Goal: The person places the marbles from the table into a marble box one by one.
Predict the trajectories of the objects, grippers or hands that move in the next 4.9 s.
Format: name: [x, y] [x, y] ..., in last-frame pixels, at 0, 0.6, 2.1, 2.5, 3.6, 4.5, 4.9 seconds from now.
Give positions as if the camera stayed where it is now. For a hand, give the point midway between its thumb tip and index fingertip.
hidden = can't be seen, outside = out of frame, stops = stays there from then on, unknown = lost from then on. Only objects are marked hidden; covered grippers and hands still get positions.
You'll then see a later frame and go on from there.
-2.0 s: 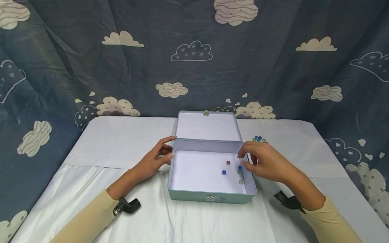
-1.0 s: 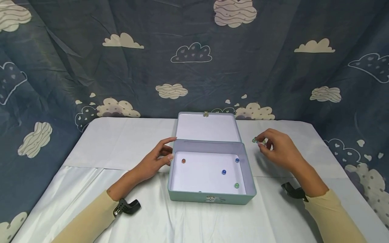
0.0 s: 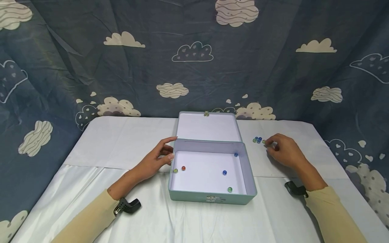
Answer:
brownish glass marble: hidden [268, 149] [253, 148] [247, 152] [234, 166] [223, 176] [223, 176]
right hand: [270, 147] [271, 149] [258, 148] [252, 152] [239, 163] [255, 147] [258, 144]

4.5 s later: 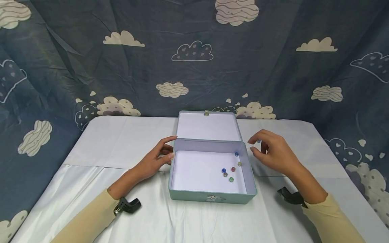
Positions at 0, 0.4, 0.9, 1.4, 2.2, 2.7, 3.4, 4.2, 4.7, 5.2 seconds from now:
yellow-green glass marble: [264, 141] [264, 141] [264, 141] [263, 141] [262, 148] [256, 147] [241, 155] [230, 164] [184, 156] [184, 156]
right hand: [255, 146] [259, 143] [265, 142] [268, 143] [267, 149] [260, 147] [245, 155] [234, 165] [236, 163] [251, 148]

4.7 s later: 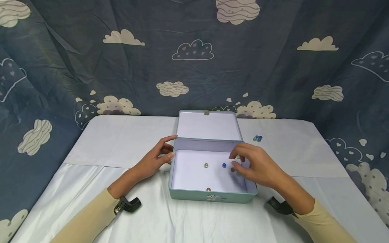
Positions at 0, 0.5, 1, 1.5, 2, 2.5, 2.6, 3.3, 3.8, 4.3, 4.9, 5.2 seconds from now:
light blue glass marble: [259, 140] [259, 140] [259, 140] [259, 140] [259, 140] [258, 141] [258, 142] [260, 150] [256, 149] [252, 148] [246, 151] [241, 156]
right hand: [236, 162] [252, 148] [259, 141] [263, 140] [264, 142] [264, 143] [264, 143] [264, 148] [261, 148] [257, 148] [251, 152] [246, 157]

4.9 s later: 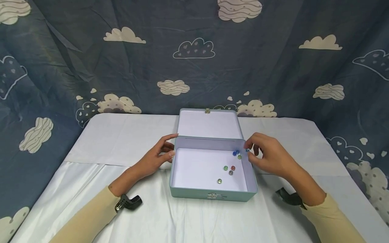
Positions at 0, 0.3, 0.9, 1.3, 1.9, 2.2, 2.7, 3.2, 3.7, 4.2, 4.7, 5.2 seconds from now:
light blue glass marble: [247, 150] [242, 155] [234, 163] [231, 165] [226, 170] stops
dark blue glass marble: [261, 136] [261, 136] [261, 136] [261, 136] [261, 136] [261, 136] [261, 136] [261, 137] [266, 144] [260, 143] [254, 139] [247, 142]
right hand: [252, 151] [247, 156] [241, 160] [246, 154] [258, 141] [262, 139] [267, 139] [267, 139] [268, 145] [266, 143] [259, 140] [252, 142]

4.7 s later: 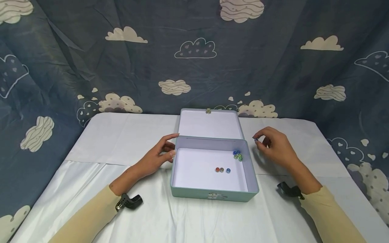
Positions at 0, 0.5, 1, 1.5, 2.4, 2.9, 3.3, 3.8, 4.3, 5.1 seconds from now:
dark blue glass marble: [256, 140] [249, 142] [244, 145] [190, 150] stops
green glass marble: [256, 138] [256, 138] [256, 138] [256, 138] [256, 138] [256, 138] [257, 139] [258, 146] [256, 147] [252, 143]
right hand: [260, 140] [253, 142] [247, 146] [250, 143] [264, 138] [262, 141] [262, 142] [262, 146] [262, 147] [257, 144]

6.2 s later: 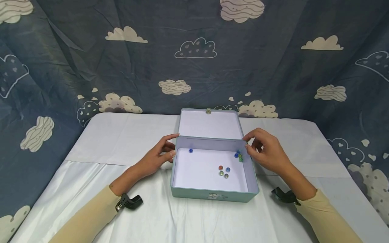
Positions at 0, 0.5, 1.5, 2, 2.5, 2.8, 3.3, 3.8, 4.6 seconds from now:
green glass marble: [246, 143] [238, 152] stops
blue glass marble: [258, 136] [258, 136] [258, 136] [258, 136] [258, 137] [257, 139] [261, 147] [261, 149] [257, 143]
right hand: [250, 143] [255, 139] [264, 136] [265, 139] [264, 140] [263, 142] [264, 147] [265, 148] [261, 143]

